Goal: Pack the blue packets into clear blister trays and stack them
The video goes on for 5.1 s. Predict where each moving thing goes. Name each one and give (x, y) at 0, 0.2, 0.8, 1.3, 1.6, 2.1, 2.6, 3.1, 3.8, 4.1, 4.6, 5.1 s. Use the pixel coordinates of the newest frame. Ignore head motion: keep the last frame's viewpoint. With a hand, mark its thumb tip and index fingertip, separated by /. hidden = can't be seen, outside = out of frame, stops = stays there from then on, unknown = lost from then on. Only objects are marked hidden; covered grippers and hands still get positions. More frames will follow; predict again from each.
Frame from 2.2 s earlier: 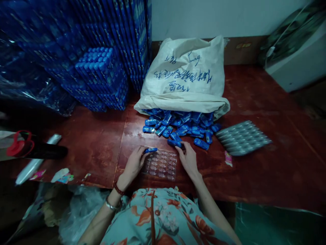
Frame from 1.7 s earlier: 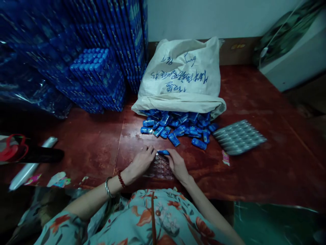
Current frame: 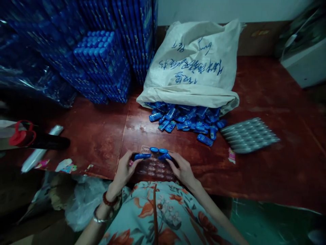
blue packet: (142, 157) (150, 156) hidden hidden hidden (147, 149) stops
blue packet: (165, 157) (162, 157) (156, 151) stops
blue packet: hidden hidden hidden hidden hidden hidden (141, 161) (149, 156) (148, 154) (147, 153) stops
blue packet: hidden hidden hidden hidden hidden hidden (167, 125) (172, 153) (157, 160) (157, 157) (158, 151) (158, 151)
blue packet: hidden hidden hidden hidden hidden hidden hidden hidden hidden hidden (154, 115) (131, 153)
blue packet: hidden hidden hidden hidden hidden hidden hidden hidden hidden (178, 131) (177, 131) (177, 156)
left hand: (140, 158)/(139, 154) (146, 159)/(150, 154) (145, 157)/(152, 151) (151, 158)/(155, 156) (151, 153)/(155, 146) (160, 125)/(166, 122) (146, 160)/(146, 156) (146, 163)/(152, 160) (148, 163)/(154, 161) (147, 160)/(153, 155) (153, 119)/(153, 115) (129, 155)/(128, 150)
right hand: (170, 161)/(166, 155) (171, 162)/(162, 156) (165, 156)/(156, 153) (162, 157)/(154, 153) (169, 144)/(165, 140) (172, 136)/(170, 128) (168, 129)/(167, 124) (178, 156)/(178, 151) (165, 163)/(158, 158) (158, 159)/(155, 156) (176, 131)/(180, 126) (181, 158)/(178, 151)

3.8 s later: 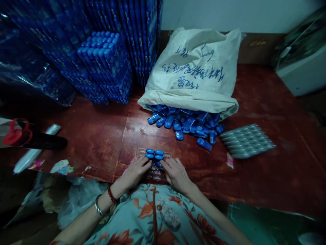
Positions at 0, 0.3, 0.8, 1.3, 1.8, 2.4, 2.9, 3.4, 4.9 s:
clear blister tray: (154, 166) (155, 162) (154, 161) (154, 161) (155, 158) (157, 159) stops
blue packet: (159, 164) (160, 161) (161, 154) stops
blue packet: hidden hidden (155, 118) (133, 154) (151, 163) (151, 159) (151, 156) stops
blue packet: hidden (179, 134) (178, 134) (178, 159) (162, 162) (162, 160) stops
blue packet: hidden hidden hidden hidden hidden hidden (160, 123) (155, 127) (150, 161)
blue packet: hidden hidden hidden hidden hidden hidden hidden (178, 128) (160, 163)
left hand: (148, 165)/(154, 164) (148, 162)/(154, 158) (154, 121)/(154, 117) (129, 157)/(128, 152) (146, 168)/(151, 162) (150, 166)/(154, 163) (152, 151)/(156, 149) (156, 126)/(156, 126) (151, 151)/(158, 147)
right hand: (165, 166)/(158, 161) (158, 162)/(155, 158) (176, 134)/(181, 129) (182, 161)/(178, 155) (170, 167)/(162, 162) (162, 164)/(157, 162) (172, 145)/(168, 139) (180, 134)/(179, 124) (184, 156)/(182, 149)

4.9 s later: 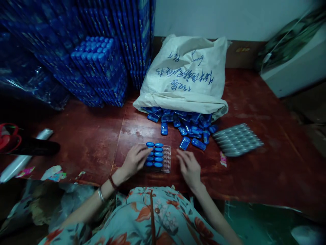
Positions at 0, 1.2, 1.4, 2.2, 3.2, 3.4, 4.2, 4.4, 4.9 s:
blue packet: (164, 128) (144, 172) (145, 172) (148, 170) (145, 162) stops
blue packet: (185, 143) (173, 175) (165, 172) (155, 172) (154, 164) stops
blue packet: hidden hidden hidden hidden hidden hidden (127, 138) (128, 142) (132, 144)
blue packet: hidden hidden hidden hidden hidden hidden (176, 134) (180, 141) (172, 142)
left hand: (147, 153)/(153, 149) (139, 177)/(145, 170) (140, 173)/(147, 168) (142, 173)/(150, 166) (143, 139)/(148, 137) (152, 121)/(152, 117) (127, 139)/(127, 136) (126, 143)/(127, 138) (129, 146)/(131, 142)
right hand: (179, 157)/(177, 150) (176, 180)/(172, 168) (167, 174)/(166, 168) (162, 173)/(160, 173) (180, 139)/(179, 138) (179, 132)/(181, 127) (175, 139)/(175, 133) (178, 141)/(181, 136) (173, 143)/(172, 142)

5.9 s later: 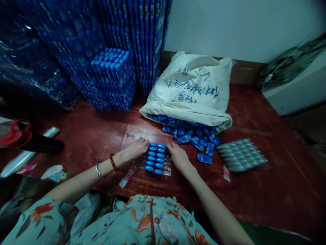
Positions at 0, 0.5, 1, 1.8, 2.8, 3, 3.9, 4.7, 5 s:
blue packet: hidden hidden (147, 128) (140, 150) (144, 146) (145, 148) hidden hidden hidden
blue packet: hidden hidden (182, 147) (169, 156) stops
left hand: (144, 147)/(146, 148) (163, 131)/(165, 130) (147, 130)/(149, 128) (137, 154)/(139, 150) (141, 149)/(144, 148) (142, 151)/(144, 152) (143, 151)/(146, 154) (167, 136)/(169, 136) (171, 136)/(176, 136)
right hand: (172, 150)/(165, 145) (174, 136)/(177, 131) (186, 147)/(185, 142) (170, 160)/(170, 155) (167, 158)/(170, 157) (167, 159)/(170, 157) (169, 159)/(169, 156) (176, 160)/(172, 156) (183, 140)/(187, 135)

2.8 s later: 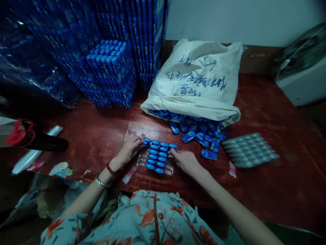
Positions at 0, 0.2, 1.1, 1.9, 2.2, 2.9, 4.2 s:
blue packet: hidden hidden hidden hidden hidden (134, 143) (144, 149)
blue packet: hidden hidden hidden hidden (187, 135) (180, 161) (171, 158)
left hand: (143, 146)/(145, 145) (143, 148)/(145, 149) (145, 148)/(148, 151) (169, 132)/(171, 133) (173, 132)/(179, 131) (132, 144)/(132, 139) (143, 152)/(147, 149)
right hand: (169, 155)/(173, 154) (170, 155)/(173, 153) (171, 156)/(172, 152) (178, 156)/(175, 153) (186, 136)/(191, 130) (184, 165)/(183, 160) (175, 157)/(172, 152)

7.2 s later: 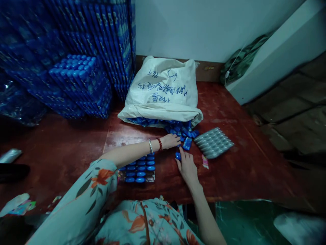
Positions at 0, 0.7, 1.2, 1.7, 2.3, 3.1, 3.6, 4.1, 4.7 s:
blue packet: (181, 140) (106, 164) (120, 173) stops
blue packet: (179, 156) (153, 172) (154, 174) (149, 173) stops
blue packet: hidden hidden hidden hidden hidden (145, 138) (138, 138) (137, 139) (135, 140)
blue packet: hidden hidden hidden hidden (152, 135) (152, 135) (152, 135) (155, 137) (103, 175)
blue packet: hidden hidden hidden hidden hidden (163, 140) (156, 149) (162, 155) (150, 181)
left hand: (172, 145)/(179, 144) (107, 164)/(107, 160) (114, 180)/(121, 171) (116, 178)/(123, 169) (161, 133)/(165, 129) (143, 141)/(149, 133) (133, 137)/(136, 137) (150, 142)/(156, 134) (105, 176)/(102, 172)
right hand: (177, 158)/(178, 148) (162, 177)/(155, 169) (156, 177)/(148, 174) (168, 164)/(165, 155) (175, 152)/(173, 144) (167, 148)/(160, 146) (158, 145)/(157, 141) (158, 152)/(162, 149) (158, 185)/(151, 181)

